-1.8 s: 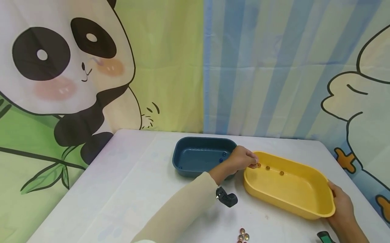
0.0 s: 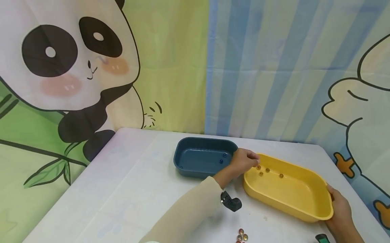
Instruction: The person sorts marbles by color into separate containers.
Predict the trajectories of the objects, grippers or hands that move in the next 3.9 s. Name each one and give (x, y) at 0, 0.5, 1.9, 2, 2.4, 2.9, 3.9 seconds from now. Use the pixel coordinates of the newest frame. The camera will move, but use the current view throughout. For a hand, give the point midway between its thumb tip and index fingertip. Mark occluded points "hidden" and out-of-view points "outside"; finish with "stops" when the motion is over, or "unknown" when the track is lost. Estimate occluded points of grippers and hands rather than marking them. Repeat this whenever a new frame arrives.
left hand: (258, 162) (262, 166) (255, 206) (253, 208) (249, 213) (246, 227) (246, 228)

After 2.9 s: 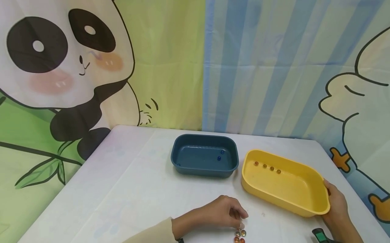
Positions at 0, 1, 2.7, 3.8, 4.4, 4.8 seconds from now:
reddish amber glass marble: (241, 226) (242, 226) (249, 206) (269, 180) (260, 169) (254, 163)
left hand: (244, 224) (244, 224) (249, 209) (269, 181) (260, 170) (255, 163)

